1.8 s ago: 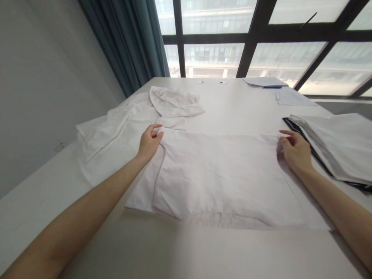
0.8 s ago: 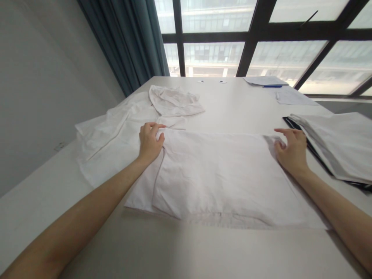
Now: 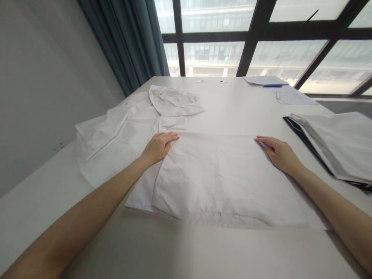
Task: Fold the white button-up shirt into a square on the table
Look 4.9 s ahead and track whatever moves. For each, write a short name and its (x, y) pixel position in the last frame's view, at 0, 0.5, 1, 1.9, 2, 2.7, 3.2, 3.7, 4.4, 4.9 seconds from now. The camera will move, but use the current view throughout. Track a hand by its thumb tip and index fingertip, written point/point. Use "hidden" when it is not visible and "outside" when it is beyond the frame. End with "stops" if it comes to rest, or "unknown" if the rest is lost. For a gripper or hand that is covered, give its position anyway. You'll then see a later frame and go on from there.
left hand: (168, 144)/(181, 138) (168, 144)/(180, 138) (163, 135)/(161, 127) (163, 134)/(166, 127) (163, 133)/(165, 127) (164, 134)/(165, 129) (162, 135)/(162, 127) (158, 136)/(162, 125) (210, 150)/(214, 140) (218, 151)/(218, 138)
right hand: (265, 147)/(254, 141) (264, 146)/(254, 141) (272, 143)/(274, 132) (275, 143)/(274, 128) (275, 142)/(276, 128) (273, 141)/(273, 130) (273, 143)/(281, 125) (263, 145)/(257, 139) (259, 145)/(257, 137) (256, 144)/(249, 137)

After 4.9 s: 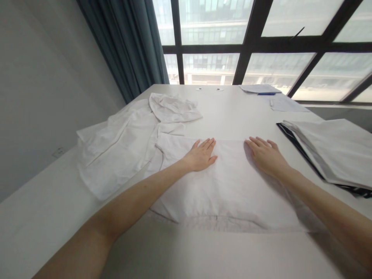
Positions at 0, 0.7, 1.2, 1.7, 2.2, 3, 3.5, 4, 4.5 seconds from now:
white button-up shirt: (221, 184) (221, 185) (222, 184) (222, 184) (221, 185) (220, 183) (221, 184) (221, 183) (225, 177)
left hand: (215, 156)/(215, 143) (206, 158)/(201, 141) unknown
right hand: (251, 150)/(245, 143) (233, 154)/(232, 143) (244, 151)/(247, 142) (217, 155)/(216, 143) (254, 152)/(252, 142) (233, 183)/(226, 168) (243, 220)/(229, 188) (264, 188)/(250, 180) (222, 173)/(216, 160)

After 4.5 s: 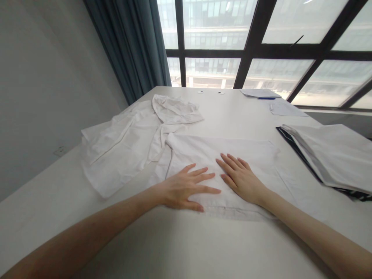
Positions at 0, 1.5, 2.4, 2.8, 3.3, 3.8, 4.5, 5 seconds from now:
left hand: (205, 214)/(219, 194) (182, 159)/(180, 148) (196, 179)/(203, 164) (195, 176)/(201, 165) (173, 153)/(175, 146) (171, 155)/(177, 147) (192, 177)/(200, 165) (192, 178)/(200, 164)
right hand: (222, 174)/(217, 161) (275, 171)/(274, 161) (276, 172)/(272, 162) (277, 171)/(275, 162) (275, 171)/(275, 161) (277, 172)/(275, 161) (277, 170)/(283, 159) (276, 173)/(286, 160)

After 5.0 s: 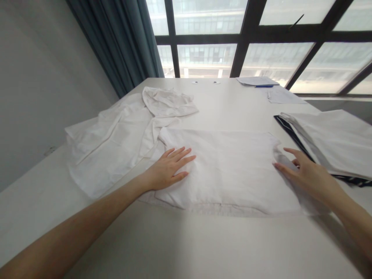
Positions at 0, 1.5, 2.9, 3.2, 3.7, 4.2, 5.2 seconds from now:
white button-up shirt: (222, 170) (241, 185) (236, 172) (235, 175) (237, 176) (236, 162) (235, 163)
left hand: (187, 173)/(195, 158) (193, 180)/(201, 166) (181, 159)/(188, 145) (183, 157)/(187, 149) (178, 165)/(188, 163) (183, 172)/(194, 170) (192, 181)/(200, 179)
right hand: (274, 164)/(284, 149) (294, 160)/(304, 163) (251, 165)/(244, 161) (240, 186)/(233, 182) (239, 193)/(237, 191) (259, 177)/(246, 168) (253, 183)/(243, 178)

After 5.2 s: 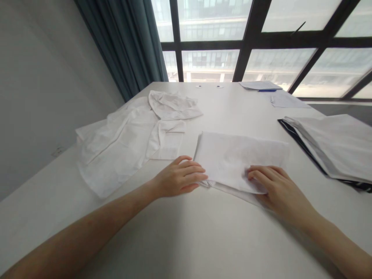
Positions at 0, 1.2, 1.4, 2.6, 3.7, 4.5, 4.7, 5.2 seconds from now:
white button-up shirt: (241, 165) (233, 166) (234, 166) (232, 167) (231, 175) (231, 176) (234, 184) (235, 187)
left hand: (198, 183)/(206, 181) (196, 186)/(200, 189) (197, 185)/(211, 183) (193, 189)/(215, 196) (195, 184)/(209, 184) (188, 161)/(196, 150) (184, 161)/(195, 151) (189, 169)/(203, 160)
right hand: (259, 186)/(248, 181) (261, 182)/(266, 188) (270, 163)/(270, 157) (253, 183)/(244, 171) (252, 190)/(242, 192) (248, 192)/(235, 184) (252, 193)/(240, 190) (247, 190)/(235, 178)

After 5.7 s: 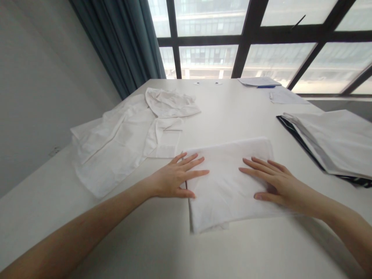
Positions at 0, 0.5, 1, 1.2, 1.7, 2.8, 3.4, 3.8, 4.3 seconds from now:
white button-up shirt: (234, 183) (235, 182) (235, 187) (234, 187) (234, 185) (236, 185) (230, 184) (229, 185) (226, 182)
left hand: (196, 199)/(208, 173) (195, 181)/(204, 167) (188, 163)/(192, 149) (193, 176)/(203, 163) (196, 200)/(211, 184) unknown
right hand: (254, 195)/(241, 169) (267, 161)/(267, 151) (271, 160)/(267, 149) (260, 170)/(253, 151) (251, 182)/(243, 159) (248, 157)/(242, 143) (255, 151)/(251, 144) (226, 163)/(219, 150) (238, 154)/(235, 142)

